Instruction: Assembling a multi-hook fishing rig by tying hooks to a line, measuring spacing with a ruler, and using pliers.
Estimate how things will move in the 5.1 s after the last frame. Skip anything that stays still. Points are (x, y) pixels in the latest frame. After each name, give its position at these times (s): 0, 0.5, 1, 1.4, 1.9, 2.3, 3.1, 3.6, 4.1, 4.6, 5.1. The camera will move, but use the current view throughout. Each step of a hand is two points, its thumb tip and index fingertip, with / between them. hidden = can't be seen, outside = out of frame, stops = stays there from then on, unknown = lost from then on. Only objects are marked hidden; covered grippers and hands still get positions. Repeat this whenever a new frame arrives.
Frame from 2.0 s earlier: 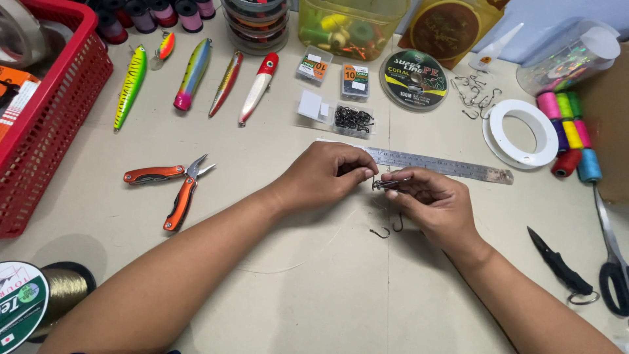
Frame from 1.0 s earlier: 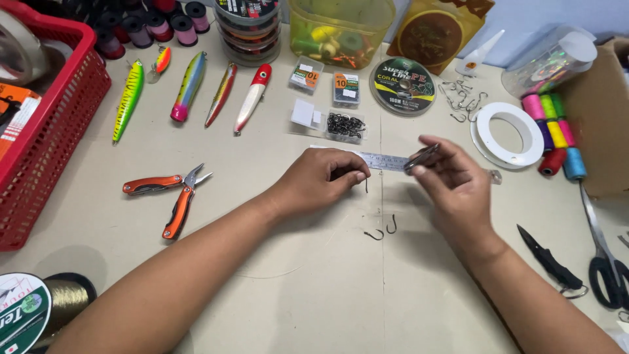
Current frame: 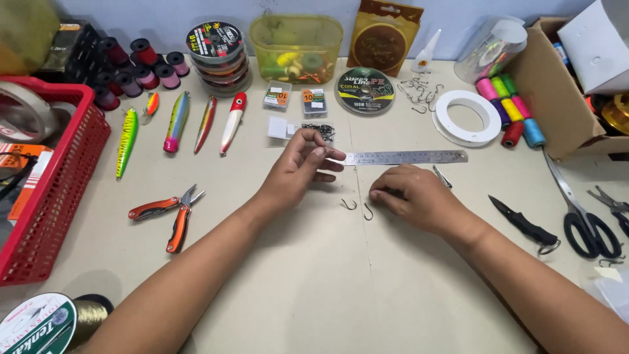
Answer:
fishing line rig with hooks: (357, 205) (352, 208) (350, 205) (345, 200) (364, 193) (378, 186) (391, 196) (408, 238) (364, 227) (369, 201) (362, 180)
left hand: (321, 148)/(324, 145) (319, 145)/(321, 142) (319, 143)/(322, 137) (314, 141)/(319, 135) (313, 153)/(315, 122) (326, 174)/(335, 170) (335, 184)/(341, 185) (325, 199)/(325, 206) (315, 203)/(319, 203) (290, 180)/(292, 178) (284, 159)/(286, 156)
right hand: (374, 196)/(369, 191) (347, 194)/(343, 186) (345, 189)/(339, 184) (349, 185)/(342, 183) (377, 184)/(368, 176) (396, 175)/(389, 169) (417, 187)/(409, 189) (432, 218)/(430, 226) (364, 207)/(358, 204) (380, 178)/(373, 179) (368, 164)/(366, 162)

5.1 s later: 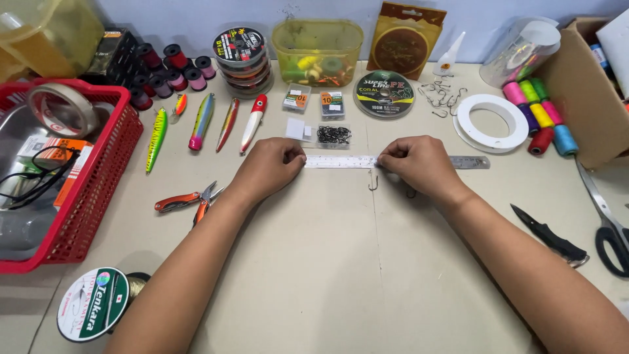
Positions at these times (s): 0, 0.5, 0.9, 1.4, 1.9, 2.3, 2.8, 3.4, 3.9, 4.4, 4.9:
fishing line rig with hooks: (375, 182) (374, 181) (374, 179) (372, 179) (371, 172) (371, 168) (371, 168) (371, 169) (371, 168) (379, 172) (407, 273)
left hand: (299, 158)/(302, 155) (298, 159)/(300, 157) (299, 156)/(301, 152) (298, 156)/(300, 153) (299, 158)/(300, 154) (298, 158)/(299, 153) (299, 156)/(300, 151) (299, 155)/(301, 151) (300, 156)/(302, 152) (307, 154)/(308, 150) (377, 221)/(380, 224)
right hand: (382, 166)/(380, 163) (392, 159)/(388, 157) (388, 157)/(384, 154) (385, 155)/(381, 153) (379, 152)/(380, 150) (378, 155)/(378, 151) (378, 154)/(379, 151) (378, 154)/(378, 152) (378, 154)/(378, 151) (399, 155)/(396, 152) (400, 237)/(364, 172)

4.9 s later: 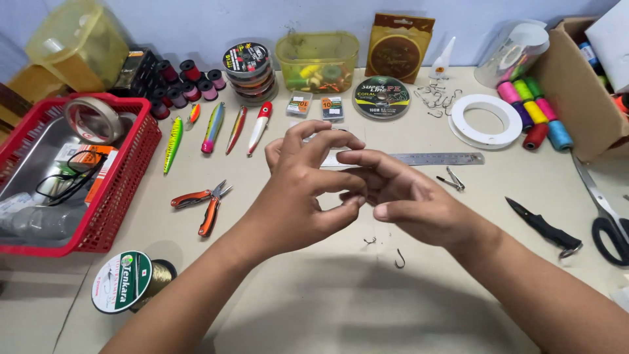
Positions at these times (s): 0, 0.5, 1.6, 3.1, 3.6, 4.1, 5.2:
fishing line rig with hooks: (383, 243) (371, 244) (360, 238) hidden hidden (389, 221) (362, 209)
Tenkara spool of gold line: (133, 281) (133, 281) hidden (136, 304) (85, 301) (89, 293) (89, 293)
left hand: (357, 199)/(360, 202) (336, 194)/(341, 191) (195, 242)/(187, 234) (147, 332)/(112, 306) (100, 324)/(63, 304) (83, 347)/(88, 326) (365, 165)/(370, 174)
right hand: (375, 211)/(346, 157) (357, 192)/(329, 186) (340, 196)/(337, 203) unknown

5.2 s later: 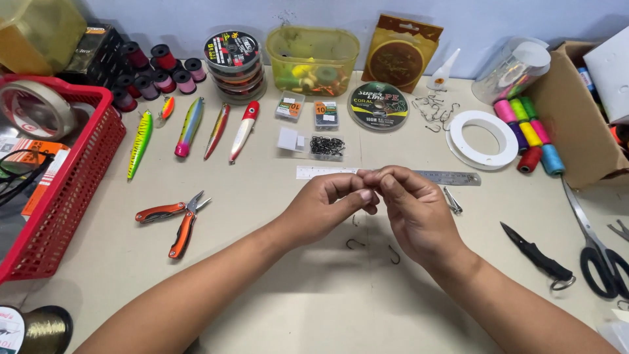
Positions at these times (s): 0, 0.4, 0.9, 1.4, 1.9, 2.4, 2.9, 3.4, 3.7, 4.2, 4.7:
fishing line rig with hooks: (366, 243) (354, 234) (352, 195) (349, 205) (357, 193) (361, 186) (358, 182) (360, 183) (357, 186) stops
left hand: (372, 193)/(376, 203) (342, 190)/(347, 198) (341, 191)/(343, 199) (341, 202)/(350, 186) (348, 192)/(354, 189) (352, 189)/(357, 185) (355, 177)/(356, 163) (354, 177)/(358, 185) (355, 184)/(360, 191) (350, 200)/(350, 207) (348, 197)/(348, 200)
right hand: (386, 176)/(375, 179) (380, 184)/(372, 183) (358, 196)/(354, 189) (357, 207)/(349, 205) (365, 193)/(358, 189) (369, 183)/(364, 179) (363, 215)/(373, 162) (378, 189)/(392, 146) (364, 193)/(362, 177) (365, 189)/(358, 183) (365, 186)/(357, 184)

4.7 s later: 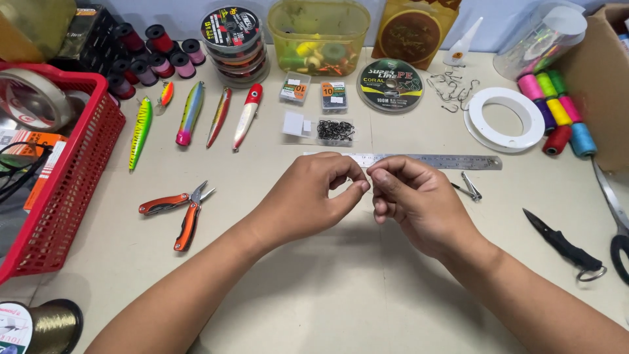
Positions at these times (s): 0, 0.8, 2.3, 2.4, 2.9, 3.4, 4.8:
left hand: (361, 187)/(361, 189) (366, 181)/(367, 170) (369, 187)/(377, 191) (373, 196)/(379, 198) (368, 187)/(369, 183) (369, 180)/(373, 171) (363, 186)/(366, 185)
right hand: (379, 174)/(370, 171) (384, 168)/(375, 166) (383, 180)/(375, 173) (384, 178)/(376, 172) (390, 169)/(384, 167) (385, 166)/(377, 168) (379, 179)/(377, 173)

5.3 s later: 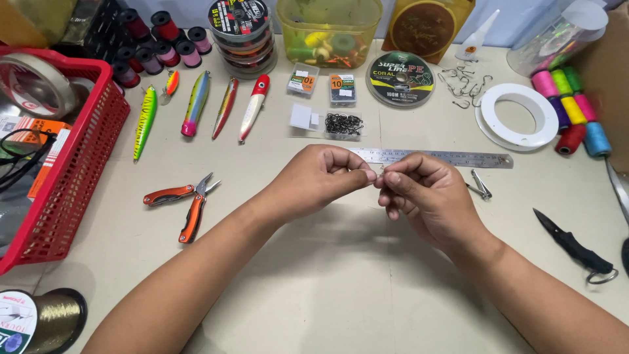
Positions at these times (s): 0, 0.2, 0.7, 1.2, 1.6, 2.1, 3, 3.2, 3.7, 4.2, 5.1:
left hand: (369, 178)/(373, 181) (367, 178)/(372, 181) (364, 177)/(369, 182) (371, 177)/(377, 171) (367, 166)/(373, 160) (369, 177)/(374, 173) (368, 180)/(372, 177) (372, 184)/(374, 183) (365, 173)/(369, 173) (363, 169)/(367, 169) (366, 175)/(370, 173)
right hand: (390, 177)/(387, 172) (390, 176)/(388, 170) (386, 189)/(386, 181) (388, 182)/(387, 170) (390, 176)/(384, 165) (385, 182)/(383, 176) (396, 172)/(396, 169) (398, 171)/(402, 169) (396, 170)/(402, 145) (383, 182)/(383, 166) (411, 170)/(404, 175)

